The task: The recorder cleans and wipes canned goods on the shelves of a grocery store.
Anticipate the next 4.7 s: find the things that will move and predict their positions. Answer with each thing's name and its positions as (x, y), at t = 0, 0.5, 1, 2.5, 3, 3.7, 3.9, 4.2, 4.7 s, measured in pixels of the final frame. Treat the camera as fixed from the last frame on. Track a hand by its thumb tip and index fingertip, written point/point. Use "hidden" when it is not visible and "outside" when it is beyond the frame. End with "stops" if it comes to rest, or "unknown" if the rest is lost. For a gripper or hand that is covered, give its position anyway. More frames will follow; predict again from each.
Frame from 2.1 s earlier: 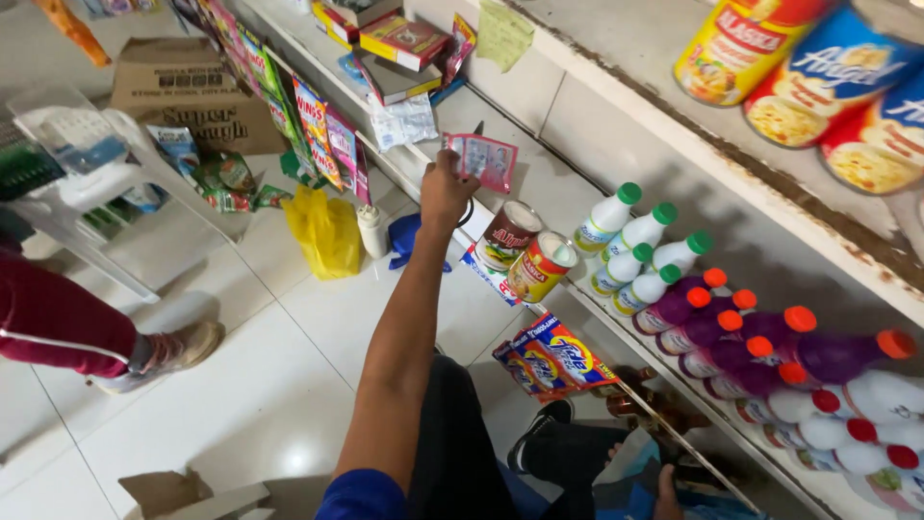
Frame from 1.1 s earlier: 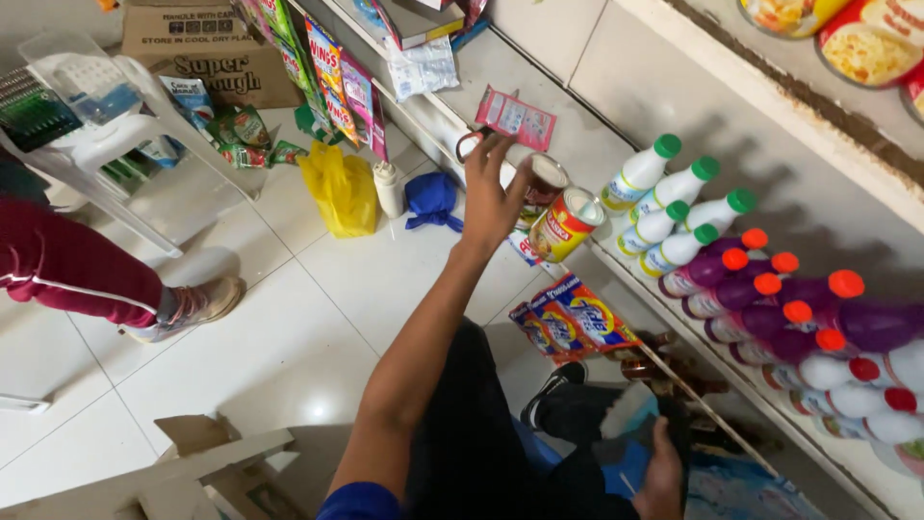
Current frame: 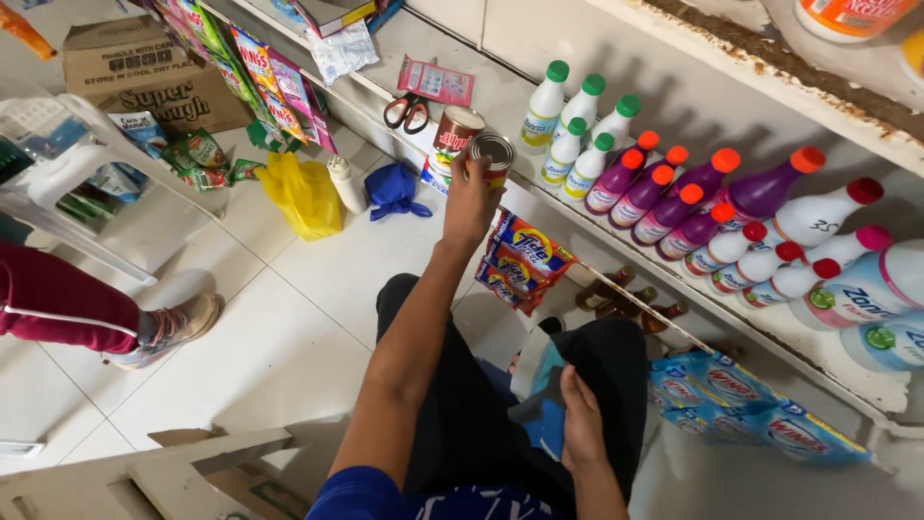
red and yellow Alaska milk can: (489, 160) (518, 299) (581, 470) (583, 468) (577, 488) (600, 474) (600, 466) (716, 432) hidden
blue and grey wiping cloth: (540, 390) (656, 368) (647, 477) (634, 456) (605, 512) (629, 457) (615, 477) (744, 448) hidden
left hand: (502, 192)/(487, 160) (534, 328)/(494, 283) (603, 518)/(528, 388) outside/(550, 381) (565, 516)/(548, 379) outside/(567, 405) (574, 510)/(564, 386) (717, 493)/(693, 351) unknown
right hand: (570, 368)/(539, 357) (716, 387)/(674, 330) outside/(674, 381) (649, 500)/(674, 410) outside/(655, 458) (646, 473)/(657, 410) (608, 493)/(668, 400) (793, 475)/(792, 391) unknown

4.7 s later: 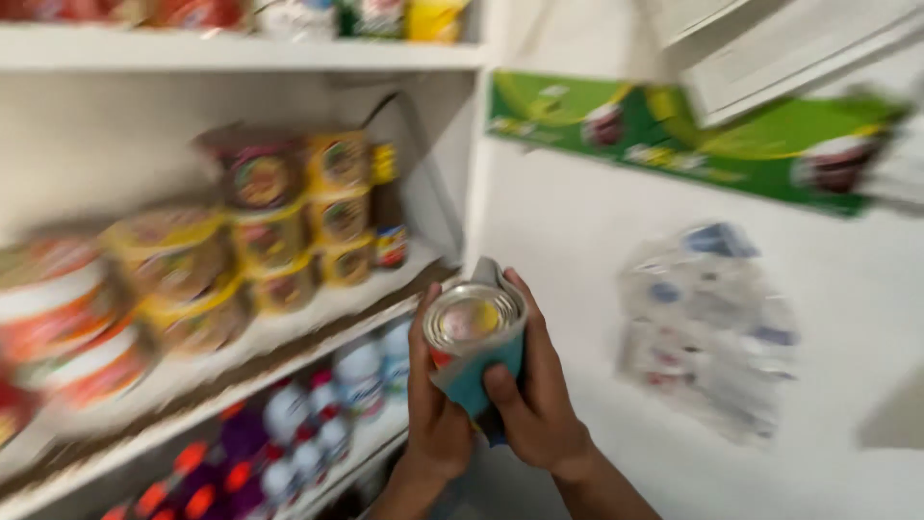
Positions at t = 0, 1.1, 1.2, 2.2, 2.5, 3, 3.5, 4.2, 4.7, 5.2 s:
red and yellow Alaska milk can: (471, 335) (599, 179) (607, 167) (617, 178) (615, 169) (580, 201) (320, 371) outside outside outside
blue and grey wiping cloth: (484, 374) (642, 200) (630, 211) (674, 198) (635, 229) (594, 282) (378, 391) outside outside outside
left hand: (467, 367)/(435, 295) (591, 172)/(579, 102) (593, 154)/(589, 94) (616, 159)/(606, 91) (607, 157)/(592, 89) (580, 202)/(547, 110) (290, 388)/(248, 306) outside outside outside
right hand: (492, 364)/(505, 283) (617, 195)/(685, 91) (615, 203)/(693, 105) (671, 196)/(700, 105) (622, 216)/(704, 113) (590, 279)/(605, 202) (371, 372)/(349, 302) outside outside outside

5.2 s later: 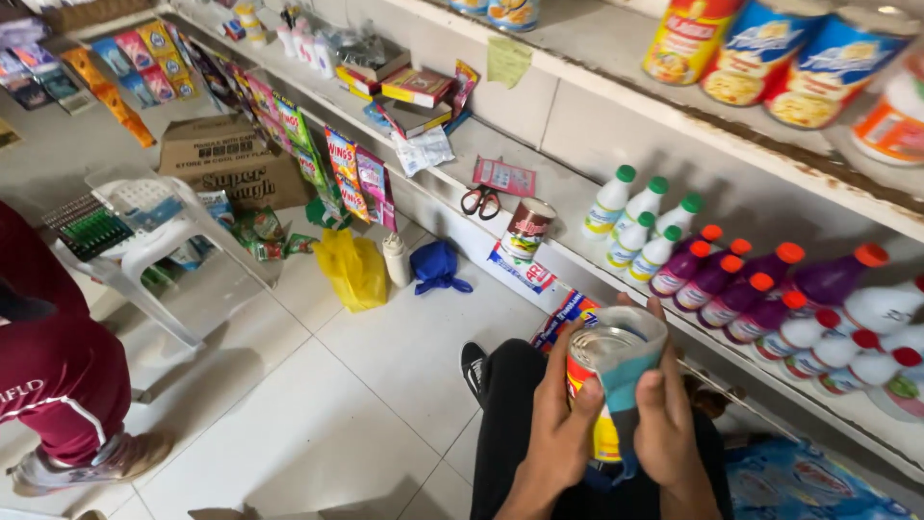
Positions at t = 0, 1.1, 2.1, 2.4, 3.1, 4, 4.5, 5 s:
red and yellow Alaska milk can: (601, 387) (559, 322) (621, 367) (604, 357) (584, 361) (581, 359) (575, 357) (582, 361)
blue and grey wiping cloth: (630, 378) (572, 340) (653, 387) (629, 369) (607, 373) (601, 378) (596, 374) (602, 379)
left hand: (596, 379)/(580, 323) (552, 322)/(533, 287) (645, 383)/(588, 310) (610, 370)/(581, 316) (599, 395)/(570, 329) (595, 395)/(565, 319) (590, 395)/(558, 318) (599, 396)/(566, 321)
right hand: (641, 370)/(648, 306) (577, 330)/(587, 287) (656, 378)/(652, 354) (629, 379)/(644, 316) (622, 394)/(620, 323) unknown

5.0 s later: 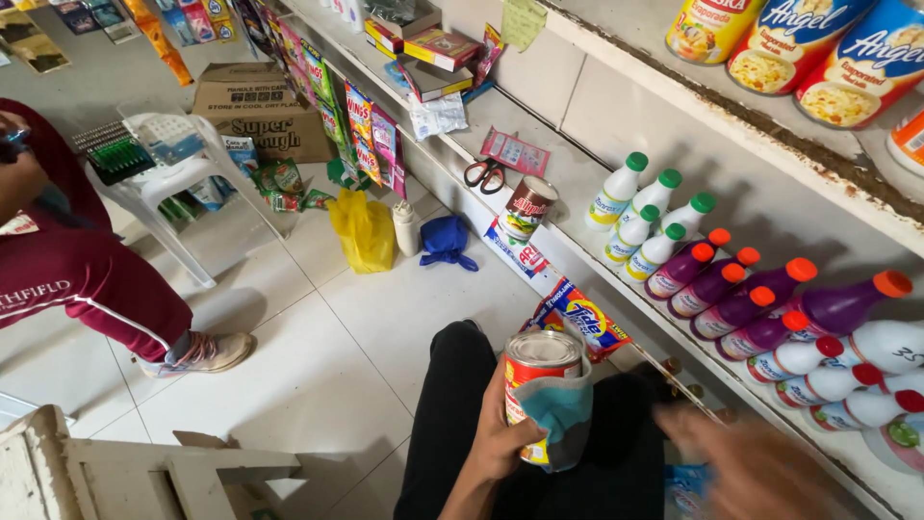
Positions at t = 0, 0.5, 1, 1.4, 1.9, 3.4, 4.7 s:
red and yellow Alaska milk can: (543, 390) (543, 375) (560, 366) (588, 406) (542, 378) (564, 394) (637, 416)
blue and grey wiping cloth: (560, 413) (550, 421) (565, 391) (624, 384) (546, 410) (548, 449) (697, 455)
left hand: (551, 432)/(537, 343) (548, 406)/(524, 324) (550, 390)/(530, 323) (572, 425)/(565, 342) (541, 390)/(533, 330) (537, 389)/(556, 344) (606, 433)/(602, 351)

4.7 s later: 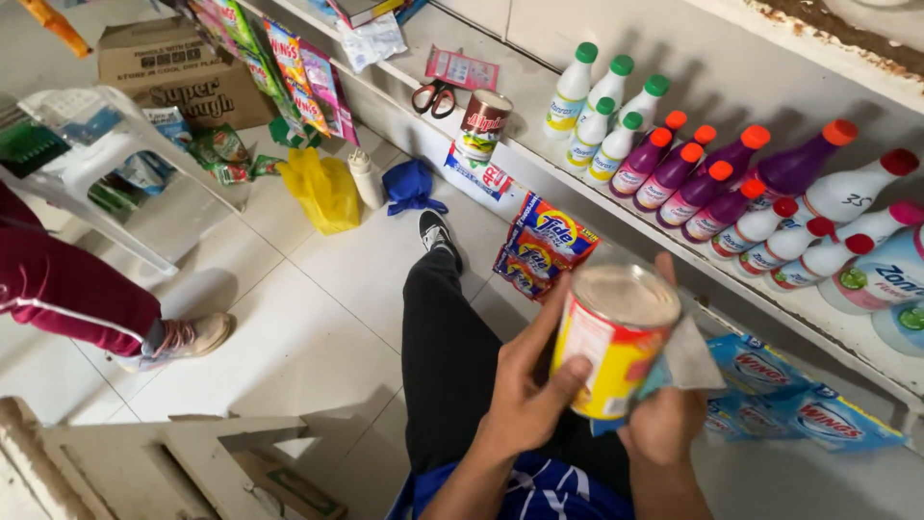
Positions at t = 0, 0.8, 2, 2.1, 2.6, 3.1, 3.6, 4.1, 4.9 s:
red and yellow Alaska milk can: (612, 341) (601, 348) (607, 360) (597, 360) (609, 354) (604, 358) (621, 368) (622, 365) (610, 366)
blue and grey wiping cloth: (673, 367) (644, 390) (636, 398) (628, 393) (651, 376) (628, 385) (670, 393) (670, 393) (666, 321)
left hand: (584, 363)/(571, 284) (564, 349)/(562, 279) (587, 420)/(562, 311) (585, 415)/(555, 306) (589, 424)/(562, 320) (581, 388)/(567, 296) (603, 430)/(570, 322) (600, 423)/(586, 312) (585, 420)/(578, 316)
right hand: (668, 333)/(660, 264) (635, 350)/(660, 272) (633, 400)/(677, 296) (619, 395)/(669, 298) (658, 379)/(671, 300) (632, 373)/(671, 297) (684, 372)/(674, 304) (683, 395)/(705, 305) (689, 369)/(675, 291)

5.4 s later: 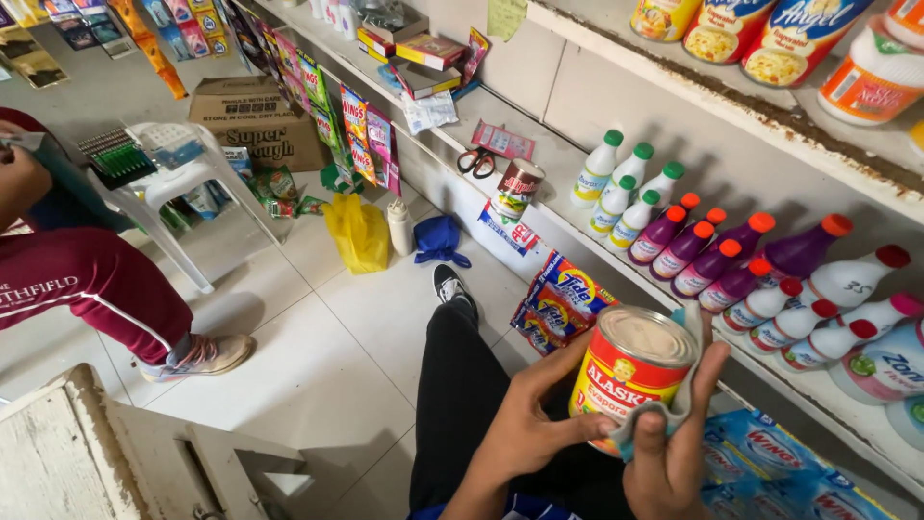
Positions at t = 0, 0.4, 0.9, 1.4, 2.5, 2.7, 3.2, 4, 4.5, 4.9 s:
red and yellow Alaska milk can: (630, 378) (635, 403) (631, 378) (643, 409) (628, 409) (627, 395) (645, 435) (670, 421) (650, 396) (660, 402)
blue and grey wiping cloth: (661, 412) (697, 383) (651, 405) (704, 400) (665, 428) (648, 422) (694, 448) (705, 450) (697, 402) (684, 431)
left hand: (616, 432)/(609, 333) (589, 452)/(612, 351) (616, 452)/(606, 326) (597, 461)/(607, 355) (613, 465)/(626, 367) (630, 461)/(619, 349) (628, 501)/(645, 395) (651, 473)/(645, 374) (655, 447)/(625, 339) (640, 447)/(627, 354)
right hand: (653, 417)/(712, 347) (701, 420)/(708, 341) (654, 407)/(710, 338) (726, 418)/(706, 344) (684, 419)/(694, 348) (652, 408)/(696, 348) (735, 440)/(697, 404) (752, 423)/(737, 362) (668, 401)/(720, 349) (678, 414)/(716, 348)

